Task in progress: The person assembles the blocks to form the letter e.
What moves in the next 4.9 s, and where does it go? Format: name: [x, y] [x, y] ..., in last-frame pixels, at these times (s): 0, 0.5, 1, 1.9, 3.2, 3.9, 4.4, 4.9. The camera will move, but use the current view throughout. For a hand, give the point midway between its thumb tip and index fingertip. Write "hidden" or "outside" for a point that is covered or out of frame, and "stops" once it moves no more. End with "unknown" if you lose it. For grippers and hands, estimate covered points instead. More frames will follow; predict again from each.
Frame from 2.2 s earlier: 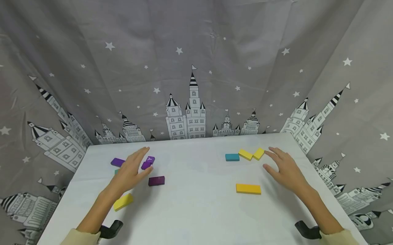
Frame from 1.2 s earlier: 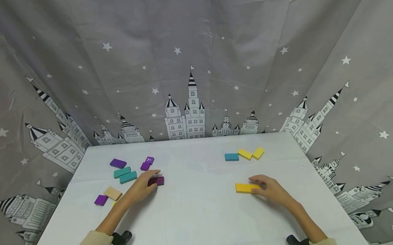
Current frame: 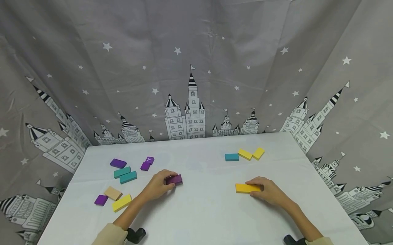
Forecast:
dark purple block: [174, 180] [191, 184] [201, 187] stops
long orange-yellow block: [248, 188] [248, 188] [247, 188] [233, 186] [221, 185] stops
left hand: [169, 179] [186, 183] [196, 186] [196, 187] [197, 187] [200, 187] stops
right hand: [239, 188] [240, 188] [239, 188] [223, 185] [212, 185] stops

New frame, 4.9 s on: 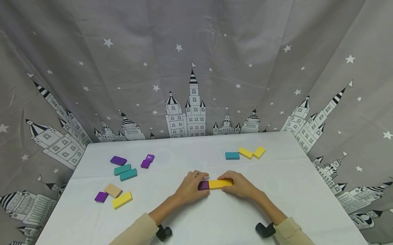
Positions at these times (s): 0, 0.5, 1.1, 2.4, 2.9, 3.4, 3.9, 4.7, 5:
teal block: [232, 156] [232, 156] [232, 156] [232, 156] [232, 158] [233, 161] [232, 169] [231, 172] [231, 172]
left hand: [202, 183] [201, 191] [200, 194] unknown
right hand: [212, 183] [212, 183] [212, 183] [229, 156] [229, 159] [228, 163] [227, 171] [227, 175] [226, 174]

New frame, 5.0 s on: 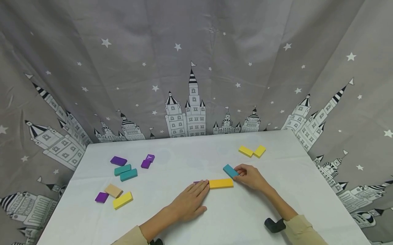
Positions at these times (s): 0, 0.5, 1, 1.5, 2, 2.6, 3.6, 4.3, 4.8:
short yellow block: [246, 151] [246, 151] [246, 151] [246, 151] [245, 151] [245, 152] [234, 154] [220, 160] [218, 161]
right hand: [226, 174] [226, 174] [226, 174] [227, 170] [240, 154] [241, 153] [230, 155] [215, 161] [214, 162]

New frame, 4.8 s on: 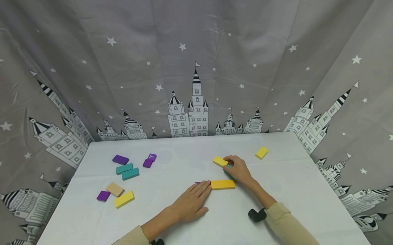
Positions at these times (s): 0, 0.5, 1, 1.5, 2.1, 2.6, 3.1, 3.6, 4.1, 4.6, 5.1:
short yellow block: [262, 152] [262, 152] [262, 152] [262, 152] [262, 152] [262, 152] [262, 151] [261, 151] [256, 152] [248, 153] [234, 151]
right hand: [216, 163] [215, 164] [215, 164] [215, 164] [217, 161] [241, 151] [254, 150] [252, 151] [249, 154] [242, 155] [228, 152]

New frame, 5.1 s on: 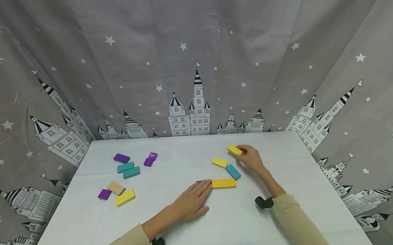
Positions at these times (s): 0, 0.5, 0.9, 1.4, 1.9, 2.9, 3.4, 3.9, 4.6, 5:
short yellow block: [235, 150] [222, 151] [215, 153] [209, 155] [206, 157] [206, 160] stops
right hand: [229, 151] [216, 151] [209, 153] [203, 154] [201, 156] [201, 159] [202, 160] [201, 160] [205, 154] [214, 153]

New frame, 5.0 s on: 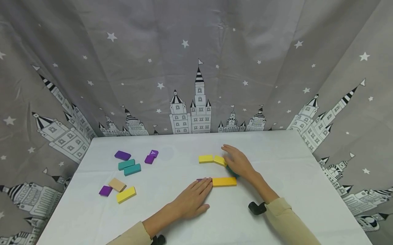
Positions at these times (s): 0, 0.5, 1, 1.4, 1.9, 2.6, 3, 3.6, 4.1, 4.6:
right hand: [215, 152] [226, 158] [227, 166] [226, 170] [225, 170] unknown

